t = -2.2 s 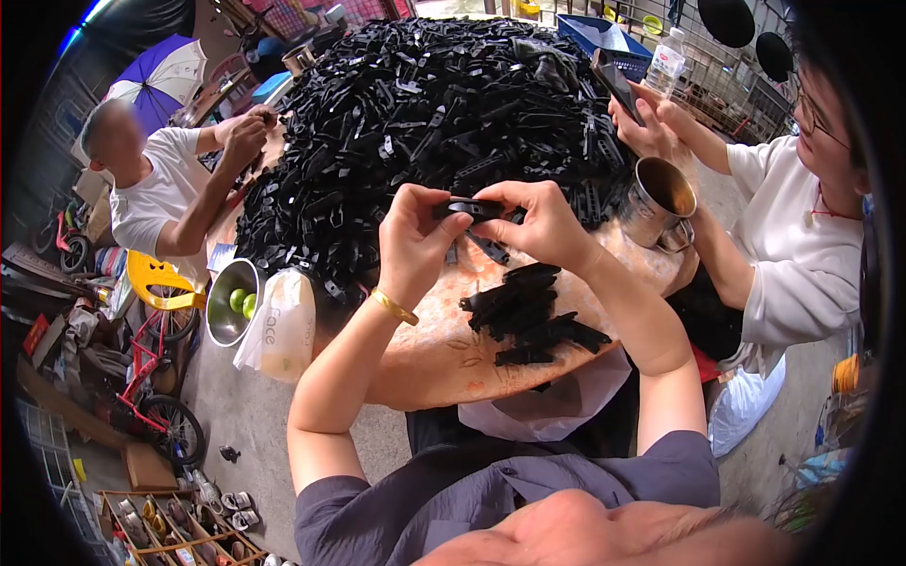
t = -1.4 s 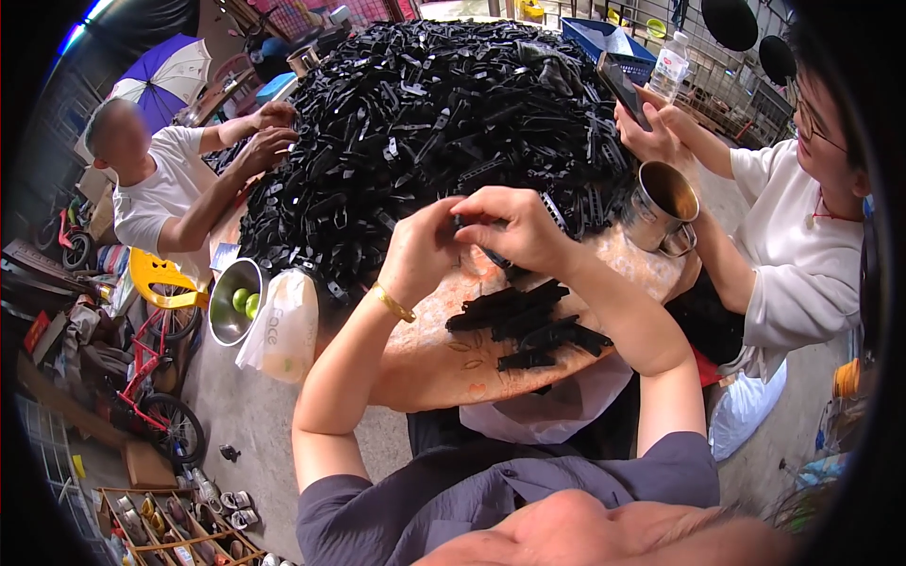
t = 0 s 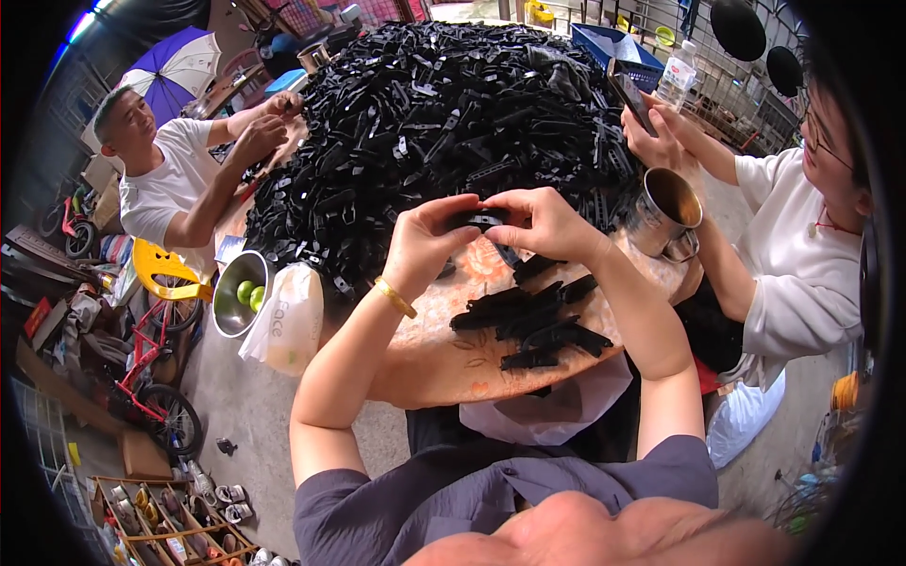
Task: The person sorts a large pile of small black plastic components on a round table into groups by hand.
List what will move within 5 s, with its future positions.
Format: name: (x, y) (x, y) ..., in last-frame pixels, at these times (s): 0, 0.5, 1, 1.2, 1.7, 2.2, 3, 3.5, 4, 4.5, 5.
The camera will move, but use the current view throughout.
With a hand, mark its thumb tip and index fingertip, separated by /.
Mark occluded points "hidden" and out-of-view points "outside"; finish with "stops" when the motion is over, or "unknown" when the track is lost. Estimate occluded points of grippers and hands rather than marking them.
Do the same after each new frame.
black plastic clip: (476, 219) (512, 280) hidden hidden hidden hidden hidden hidden hidden hidden hidden
black plastic clip: hidden hidden (510, 261) (502, 240) (475, 221) (482, 205) (480, 214) (520, 283) (531, 274) stops
left hand: (477, 231)/(474, 196) (509, 292)/(527, 273) (494, 266)/(514, 243) (493, 273)/(506, 254) (487, 233)/(476, 205) (466, 207)/(472, 193) (480, 229)/(472, 187) (528, 312)/(543, 274) (513, 263)/(516, 231) (477, 211)/(453, 168) (466, 208)/(471, 195)
right hand: (492, 233)/(484, 207) (539, 261)/(529, 243) (514, 220)/(512, 210) (497, 226)/(495, 208) (498, 235)/(476, 200) (491, 202)/(497, 207) (502, 231)/(501, 198) (524, 229)/(518, 210) (508, 184)/(510, 180) (490, 199)/(493, 185) (497, 205)/(483, 191)

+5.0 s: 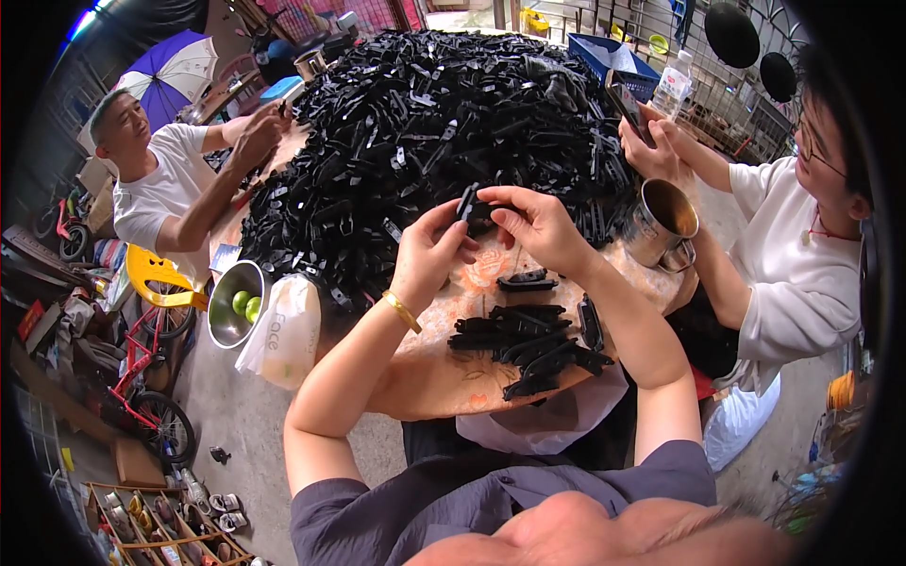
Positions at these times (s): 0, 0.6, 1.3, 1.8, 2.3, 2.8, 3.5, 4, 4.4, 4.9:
black plastic clip: (467, 205) (485, 223) (525, 278) (525, 298) (525, 298) (525, 298) (525, 298) hidden hidden hidden
black plastic clip: hidden hidden (555, 235) (504, 237) (479, 227) (474, 239) (485, 232) (530, 297) stops
left hand: (465, 220)/(469, 206) (476, 239)/(475, 219) (522, 296)/(535, 275) (499, 254)/(503, 226) (488, 244)/(487, 220) (487, 245)/(480, 226) (480, 242)/(480, 209) (489, 327)/(510, 268) (445, 266)/(446, 216) (472, 232)/(463, 199)
right hand: (496, 217)/(482, 202) (493, 232)/(494, 194) (554, 244)/(569, 220) (521, 240)/(511, 229) (504, 226)/(480, 210) (491, 227)/(475, 220) (494, 251)/(491, 228) (522, 271)/(505, 256) (503, 255)/(498, 239) (499, 232)/(495, 214)

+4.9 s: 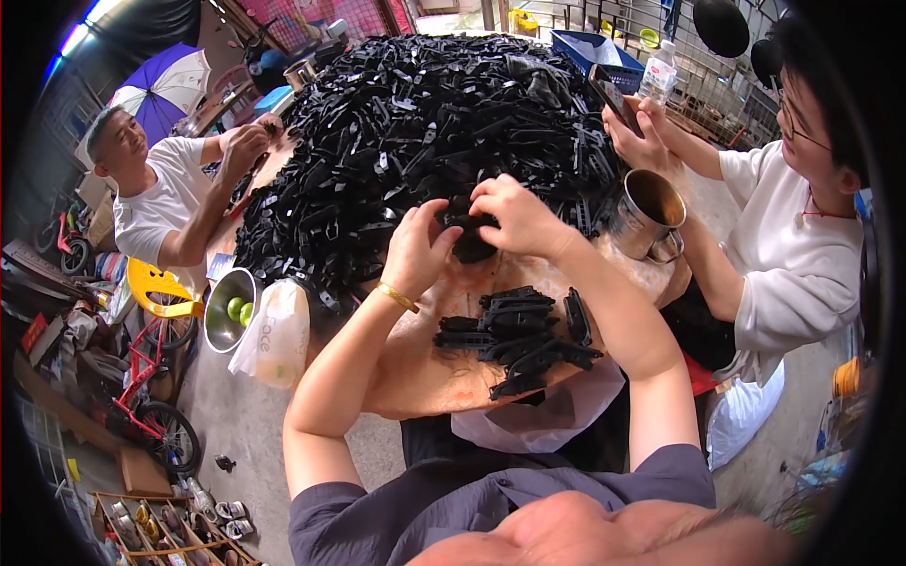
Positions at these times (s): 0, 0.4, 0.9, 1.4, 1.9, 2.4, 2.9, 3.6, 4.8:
black plastic clip: (459, 216) (455, 198) (451, 223) (471, 229) (481, 254) (510, 296) stops
black plastic clip: hidden hidden hidden hidden hidden hidden (426, 210) (483, 232) (467, 232)
left hand: (456, 233)/(445, 201) (458, 224)/(440, 183) (436, 214)/(449, 204) (463, 244)/(459, 215) (481, 268)/(480, 235) (478, 253)/(476, 224) (437, 224)/(433, 197) (459, 242)/(471, 234) (464, 251)/(465, 222)
right hand: (483, 231)/(477, 215) (471, 207)/(470, 195) (475, 225)/(456, 205) (480, 238)/(471, 203) (499, 198)/(488, 186) (490, 198)/(480, 183) (465, 256)/(466, 227) (473, 252)/(463, 229) (485, 241)/(476, 216)

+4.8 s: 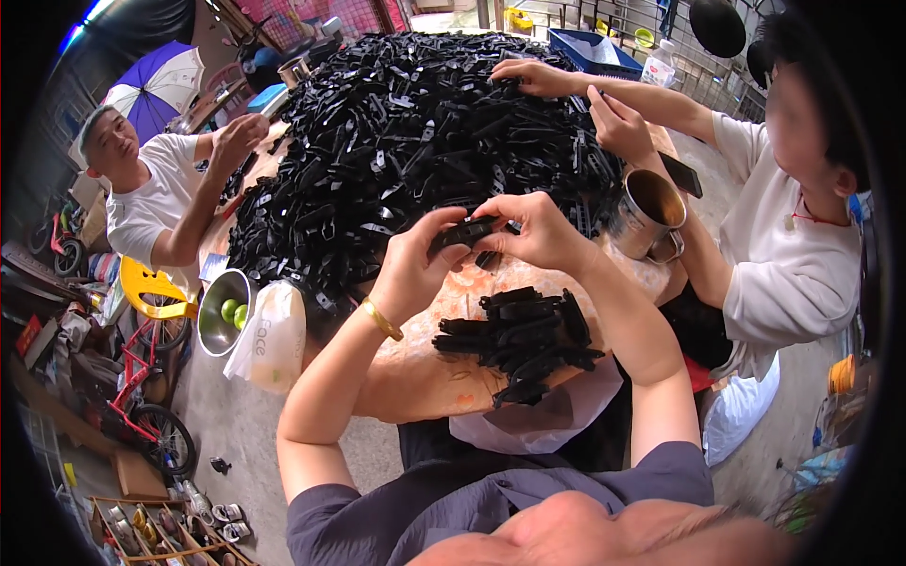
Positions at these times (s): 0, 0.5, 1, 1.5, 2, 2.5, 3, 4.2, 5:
black plastic clip: (466, 232) (491, 286) (486, 290) (486, 290) (486, 290) (486, 290) (486, 290) hidden hidden
black plastic clip: hidden hidden hidden (442, 203) (447, 229) (462, 238) (466, 236) (488, 291) (488, 291)
black plastic clip: hidden hidden hidden hidden hidden hidden hidden (485, 253) (450, 208)
left hand: (462, 252)/(463, 221) (486, 290)/(487, 279) (471, 247)/(462, 207) (438, 222)/(443, 207) (434, 220)/(446, 212) (442, 230)/(463, 234) (459, 241)/(469, 234) (478, 260)/(480, 240) (431, 213)/(445, 208)
right hand: (483, 242)/(475, 215) (535, 200)/(545, 189) (526, 169)/(517, 159) (512, 234)/(528, 224) (508, 230)/(500, 209) (492, 230)/(486, 222) (482, 244)/(475, 239) (504, 229)/(508, 212) (477, 224)/(467, 214)

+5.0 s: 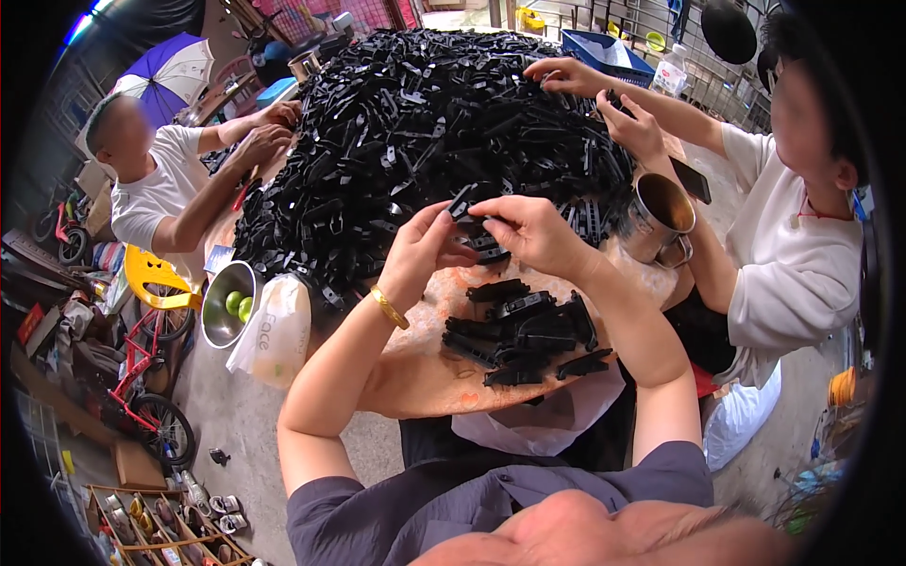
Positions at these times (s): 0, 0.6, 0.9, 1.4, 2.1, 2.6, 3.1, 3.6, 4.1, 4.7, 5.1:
black plastic clip: (462, 205) (476, 226) (481, 232) (497, 288) (496, 290) (496, 290) (496, 290) hidden hidden hidden hidden
black plastic clip: hidden hidden hidden hidden (450, 222) (472, 237) (473, 229) (492, 282) stops
black plastic clip: hidden hidden hidden hidden hidden hidden hidden hidden (418, 176) (477, 205) (489, 211)
left hand: (441, 210)/(455, 205) (473, 239)/(474, 223) (476, 245)/(474, 230) (499, 277)/(503, 267) (446, 218)/(445, 208) (460, 221)/(477, 226) (471, 239)/(471, 212) (495, 270)/(500, 253) (421, 179)/(410, 166) (461, 201)/(471, 200) (481, 215)/(476, 206)
right hand: (488, 223)/(478, 212) (489, 236)/(486, 202) (494, 244)/(490, 217) (535, 233)/(526, 226) (489, 254)/(479, 240) (499, 227)/(482, 216) (485, 244)/(476, 220) (478, 256)/(464, 238) (485, 234)/(471, 215) (489, 217)/(486, 195) (491, 224)/(490, 194)

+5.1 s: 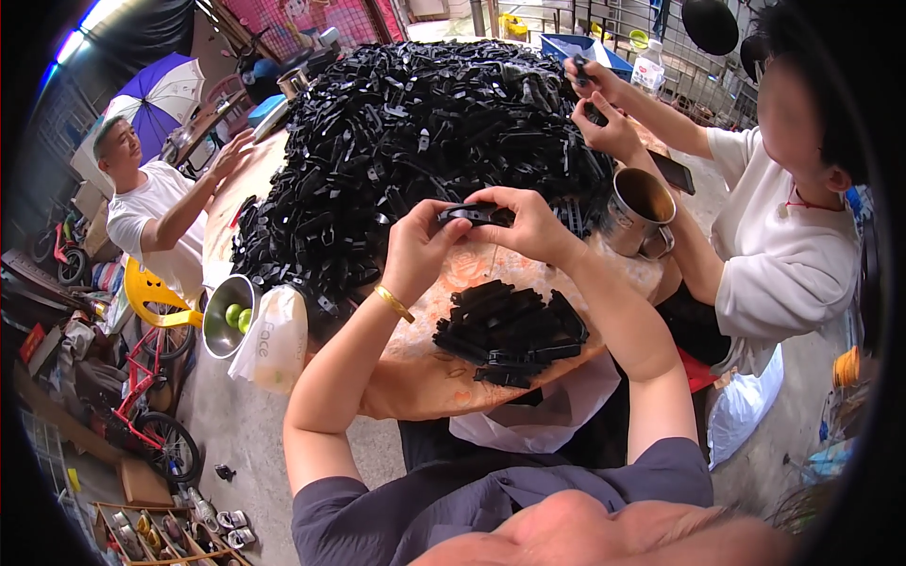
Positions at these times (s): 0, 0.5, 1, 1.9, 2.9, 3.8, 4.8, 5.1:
black plastic clip: (471, 215) (488, 264) (501, 278) stops
left hand: (464, 219)/(460, 212) (481, 264)/(472, 254) (454, 219)/(456, 192) (437, 206)/(433, 182) (455, 216)/(452, 201) (456, 214)/(454, 194) (446, 208)/(441, 187) (455, 215)/(449, 189)
right hand: (474, 228)/(472, 199) (485, 216)/(483, 199) (484, 240)/(471, 228) (472, 224)/(459, 193) (471, 232)/(463, 205) (472, 210)/(474, 198) (473, 215)/(480, 212) (472, 212)/(480, 194)

